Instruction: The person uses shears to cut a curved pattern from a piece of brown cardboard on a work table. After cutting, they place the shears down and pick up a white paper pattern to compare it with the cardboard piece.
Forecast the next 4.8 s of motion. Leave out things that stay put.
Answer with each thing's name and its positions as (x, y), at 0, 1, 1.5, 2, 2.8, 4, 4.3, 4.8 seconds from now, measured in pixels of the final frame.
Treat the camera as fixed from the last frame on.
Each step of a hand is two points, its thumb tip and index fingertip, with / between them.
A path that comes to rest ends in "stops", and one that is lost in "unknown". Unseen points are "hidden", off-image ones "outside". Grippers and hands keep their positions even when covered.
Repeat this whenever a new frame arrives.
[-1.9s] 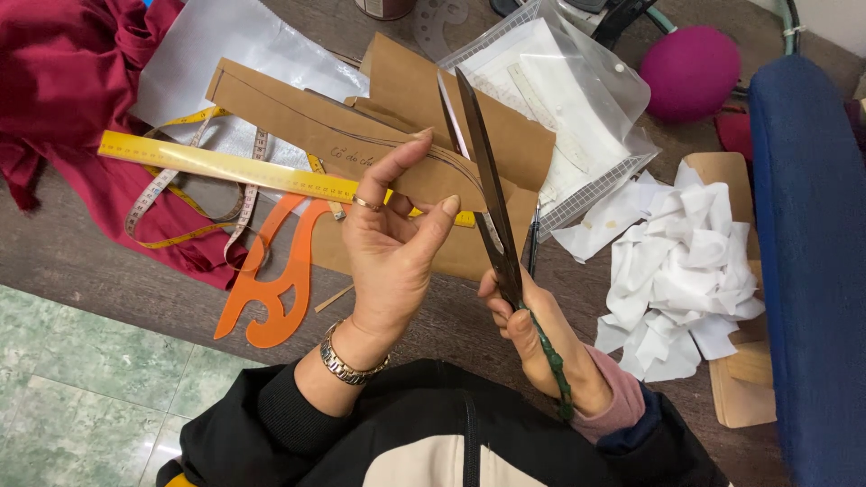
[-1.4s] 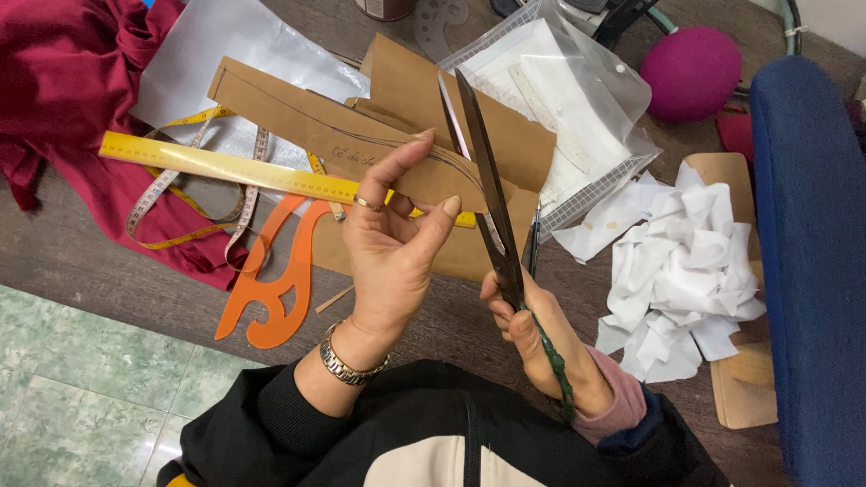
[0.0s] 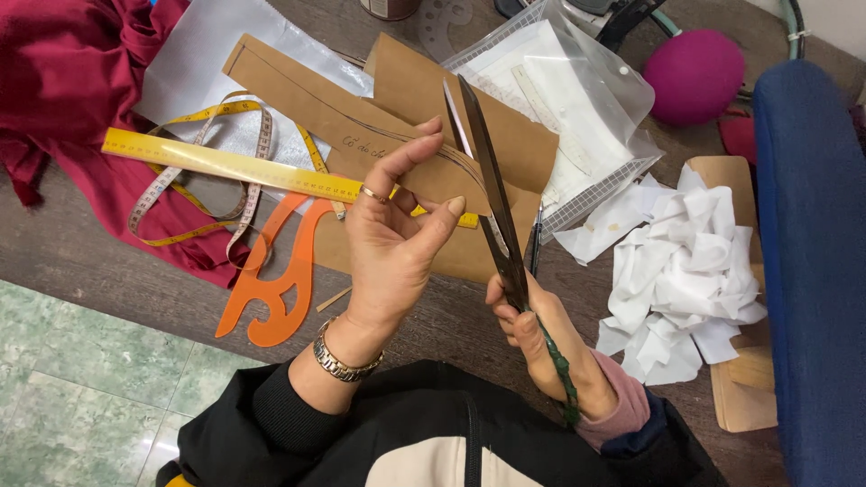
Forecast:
long brown cardboard pattern piece: (357, 124) (360, 119) (365, 111) (367, 108) (370, 103) (374, 98) (374, 96) (376, 91)
left hand: (462, 199)/(436, 145) (463, 199)/(440, 142) (463, 198)/(443, 132) (464, 198)/(443, 131) (466, 199)/(448, 123) (470, 197)/(449, 115) (468, 197)/(448, 115) (467, 197)/(446, 107)

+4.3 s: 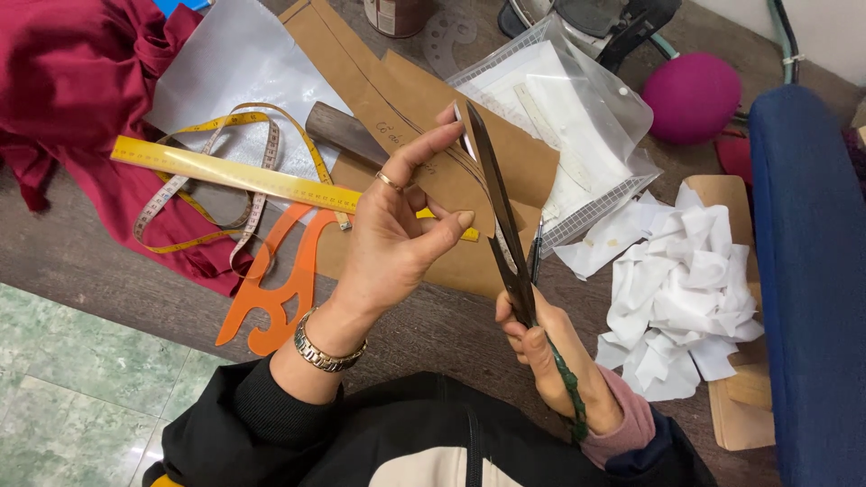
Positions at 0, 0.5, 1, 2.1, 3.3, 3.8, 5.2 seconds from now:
long brown cardboard pattern piece: (386, 115) (388, 110) (390, 109) (398, 107) (404, 107) stops
left hand: (474, 213)/(456, 134) (473, 213)/(454, 126) (469, 212)/(450, 113) (469, 204)/(440, 138) (473, 210)/(433, 127) stops

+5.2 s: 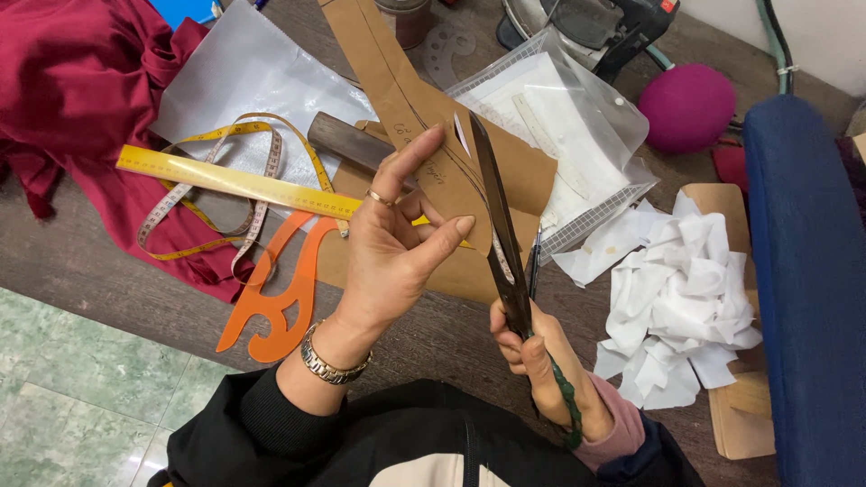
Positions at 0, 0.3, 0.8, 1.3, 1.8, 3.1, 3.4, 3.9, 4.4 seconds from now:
long brown cardboard pattern piece: (405, 114) (407, 114) (408, 114) (414, 112) (418, 111) (421, 113) (424, 112) stops
right hand: (531, 344)/(493, 335) (533, 343)/(495, 335) (531, 345)/(497, 336) (532, 346)/(500, 339) (532, 344)/(495, 333) (531, 343)/(502, 339) (532, 345)/(503, 340) (533, 345)/(507, 343) (530, 345)/(508, 345)

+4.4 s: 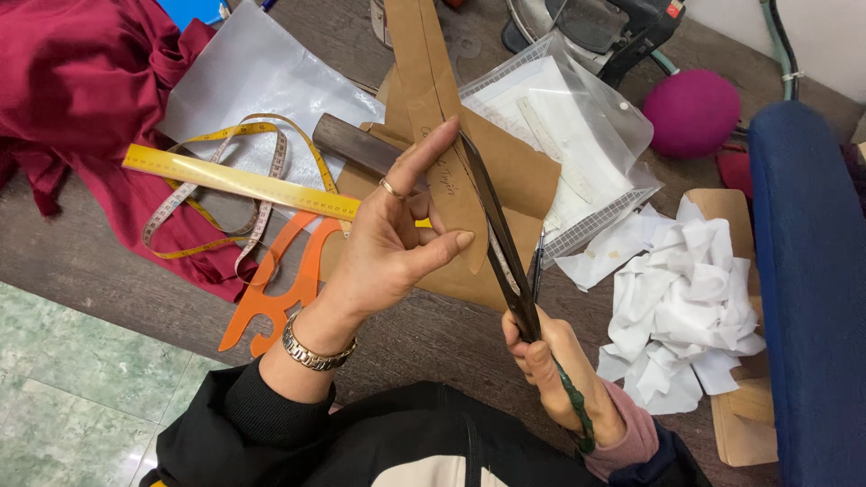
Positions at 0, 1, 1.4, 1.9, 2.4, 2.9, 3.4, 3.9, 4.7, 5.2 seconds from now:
long brown cardboard pattern piece: (436, 119) (440, 121) (442, 123) (446, 128) (458, 149) (458, 152) (458, 154) (460, 154) (457, 161) (463, 177)
left hand: (474, 235)/(452, 131) (460, 205)/(442, 145) (461, 207)/(444, 144) (464, 212)/(443, 139) (473, 228)/(444, 135) (471, 231)/(442, 136) (472, 231)/(442, 135) (473, 231)/(445, 136) (458, 201)/(438, 129) (463, 216)/(443, 137)
right hand: (533, 349)/(511, 349) (535, 345)/(512, 341) (535, 346)/(512, 343) (545, 353)/(503, 341) (542, 344)/(502, 330) (541, 342)/(507, 333) (538, 341)/(515, 338) (540, 339)/(513, 336) (541, 341)/(506, 338) (539, 340)/(502, 332)

